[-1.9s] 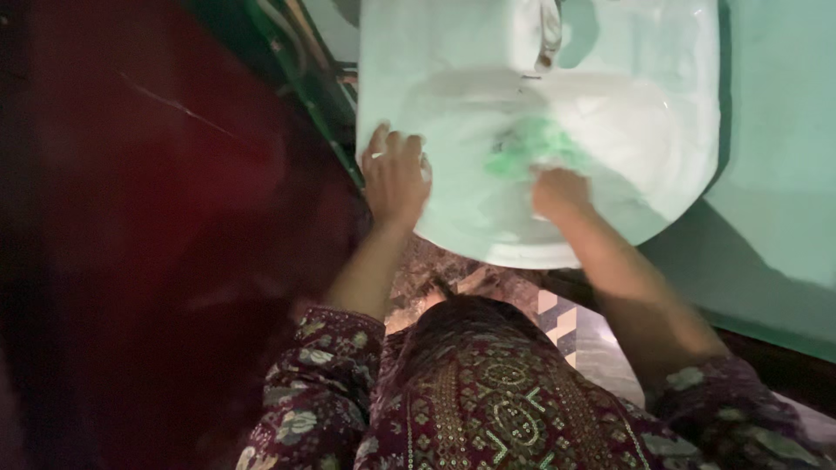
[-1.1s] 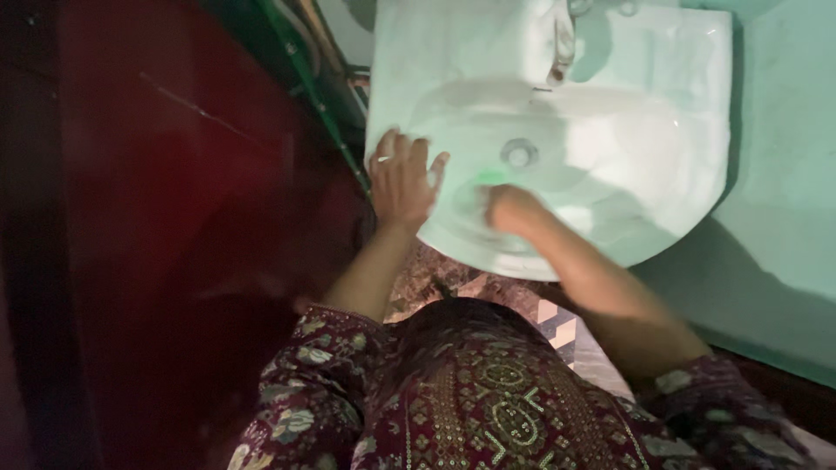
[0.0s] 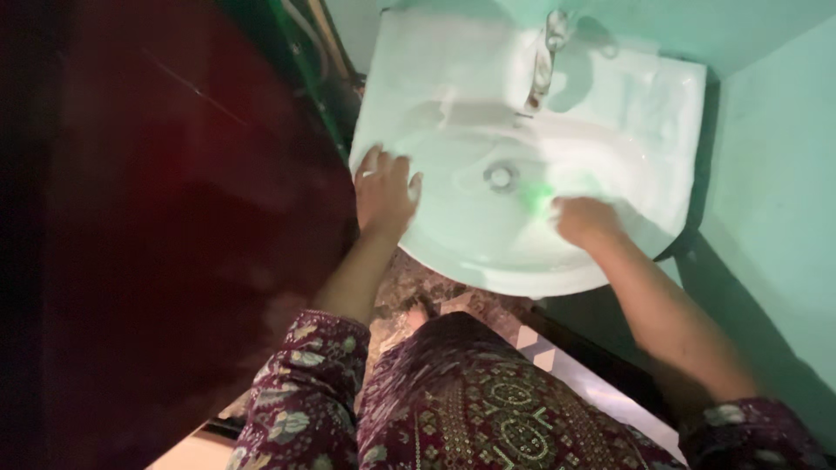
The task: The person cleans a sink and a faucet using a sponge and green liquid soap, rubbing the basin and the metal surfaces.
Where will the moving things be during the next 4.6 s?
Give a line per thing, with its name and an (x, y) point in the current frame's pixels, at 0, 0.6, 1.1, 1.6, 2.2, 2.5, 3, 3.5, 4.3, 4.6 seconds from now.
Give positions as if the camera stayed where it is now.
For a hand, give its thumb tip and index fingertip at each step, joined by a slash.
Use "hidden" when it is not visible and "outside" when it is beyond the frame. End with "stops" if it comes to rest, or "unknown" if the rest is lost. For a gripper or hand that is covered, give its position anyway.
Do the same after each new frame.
green soapy sponge: (549, 197) (521, 212) (519, 243) (654, 114) (648, 106) (600, 75) (646, 106) (654, 90) (592, 111) (711, 61)
left hand: (419, 177)/(408, 161) (384, 171)/(363, 143) (389, 167)/(367, 138) (397, 165)/(359, 130) (397, 158)/(356, 127) stops
right hand: (550, 221)/(548, 206) (545, 218)/(536, 204) (513, 224)/(497, 205) (589, 114)/(626, 75) (597, 131)/(619, 83) (617, 90)/(597, 51) (635, 133)/(652, 91) (638, 116)/(675, 70) (591, 136)/(607, 85) (695, 93)/(719, 62)

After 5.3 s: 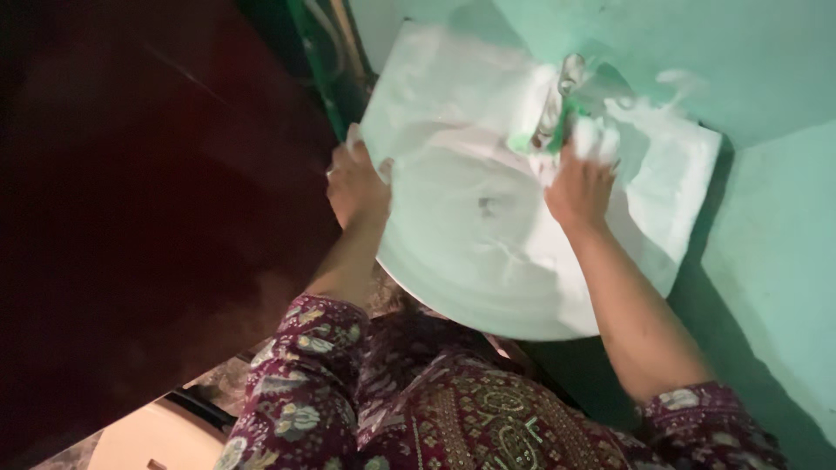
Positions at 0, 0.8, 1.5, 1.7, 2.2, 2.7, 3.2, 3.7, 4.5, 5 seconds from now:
green soapy sponge: (562, 134) (406, 118) (478, 118) (416, 112) (438, 165) (533, 115) (540, 135) (543, 125) (533, 129) (519, 133)
left hand: (388, 163)/(350, 125) (394, 159)/(357, 116) (402, 165)/(368, 96) (398, 151)/(365, 89) (407, 158)/(364, 89) (410, 157)/(366, 92) (408, 157)/(364, 91) (408, 154)/(360, 90) (396, 168)/(365, 108) (381, 172)/(353, 112)
right hand: (542, 169)/(568, 130) (392, 145)/(407, 111) (477, 131)/(474, 88) (406, 131)/(424, 91) (454, 197)/(447, 158) (523, 126)/(566, 76) (519, 141)/(581, 123) (528, 145)/(578, 115) (532, 123)/(569, 106) (506, 132)/(558, 95)

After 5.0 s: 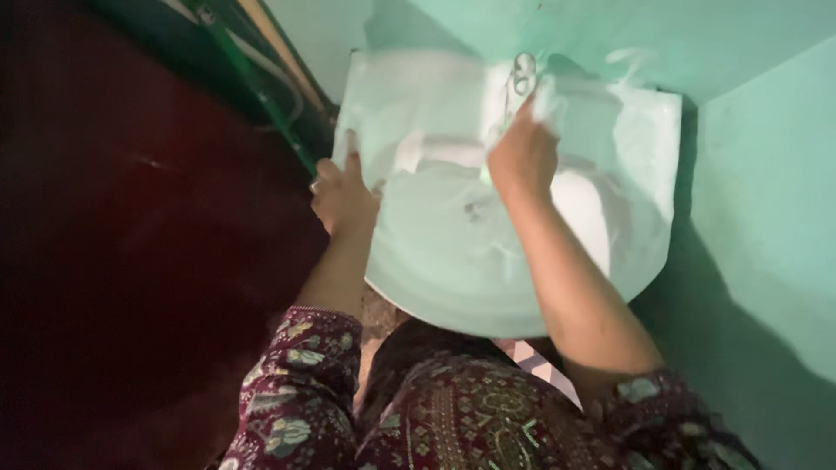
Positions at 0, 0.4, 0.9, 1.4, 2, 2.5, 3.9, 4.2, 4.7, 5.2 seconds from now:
green soapy sponge: (512, 124) (515, 127) (534, 149) (497, 120) (500, 107) (497, 110) (499, 120) (494, 103) stops
left hand: (383, 186)/(349, 132) (383, 179)/(345, 128) (384, 176)/(347, 126) (384, 176)/(345, 127) (383, 174)/(344, 128) stops
right hand: (499, 126)/(543, 82) (492, 138)/(517, 101) (524, 112)/(555, 74) (486, 111)/(551, 75) (490, 108)/(552, 72) (494, 101)/(554, 70) (487, 140)/(543, 105) (496, 103)/(536, 76) (489, 104)/(555, 75) (486, 117)/(542, 83)

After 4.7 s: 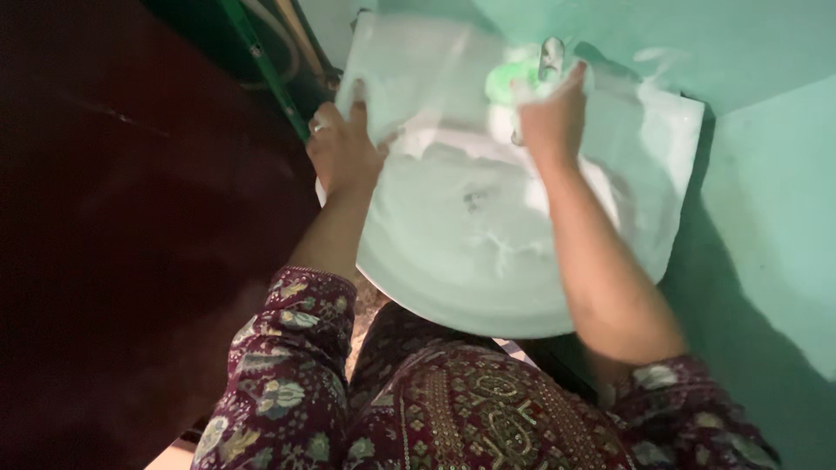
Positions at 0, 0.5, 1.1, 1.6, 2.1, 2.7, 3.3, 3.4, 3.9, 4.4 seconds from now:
green soapy sponge: (519, 82) (516, 84) (512, 101) (512, 93) (512, 89) (510, 75) (509, 103) (506, 91) (505, 86) (503, 74)
right hand: (513, 77)/(585, 55) (508, 91)/(570, 62) (494, 108)/(564, 76) (496, 100)/(567, 68) (503, 90)/(572, 62) (515, 91)/(544, 73) (489, 107)/(545, 79) (496, 92)/(568, 65) (511, 90)/(570, 60) (504, 89)/(527, 76)

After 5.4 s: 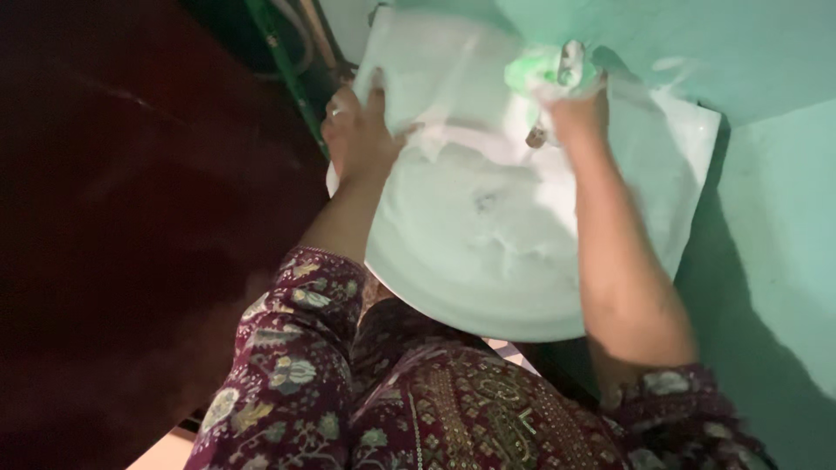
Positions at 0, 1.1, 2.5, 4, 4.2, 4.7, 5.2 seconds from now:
green soapy sponge: (539, 72) (538, 78) (540, 64) (542, 68) (542, 96) (538, 96) (536, 97)
right hand: (529, 80)/(561, 55) (526, 85)/(598, 60) (535, 66)/(595, 52) (539, 76)/(598, 64) (519, 103)/(577, 94) (519, 109)/(589, 90) (523, 113)/(590, 92)

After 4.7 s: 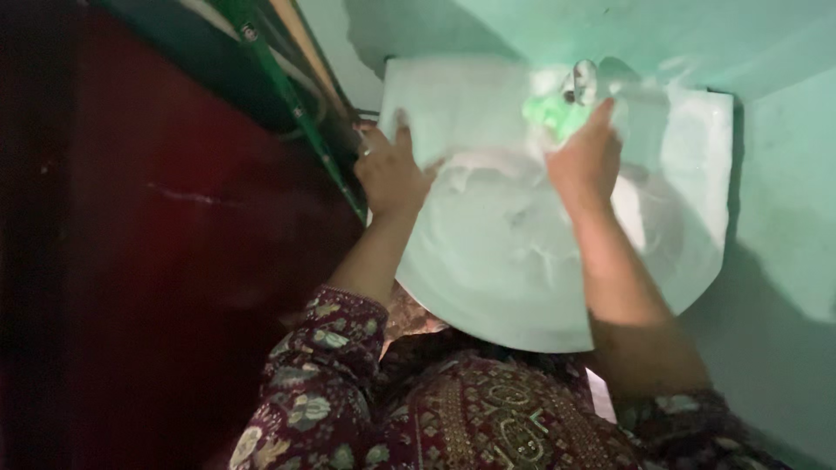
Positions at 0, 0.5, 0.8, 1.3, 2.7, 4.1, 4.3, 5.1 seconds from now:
green soapy sponge: (558, 116) (556, 117) (556, 82) (554, 88) (555, 84) (547, 82) (550, 121) (550, 128)
right hand: (542, 131)/(607, 103) (545, 133)/(608, 103) (552, 96)/(617, 67) (553, 99)/(615, 69) (555, 98)/(619, 71) (550, 100)/(611, 67) (538, 133)/(592, 105) (538, 130)/(599, 101)

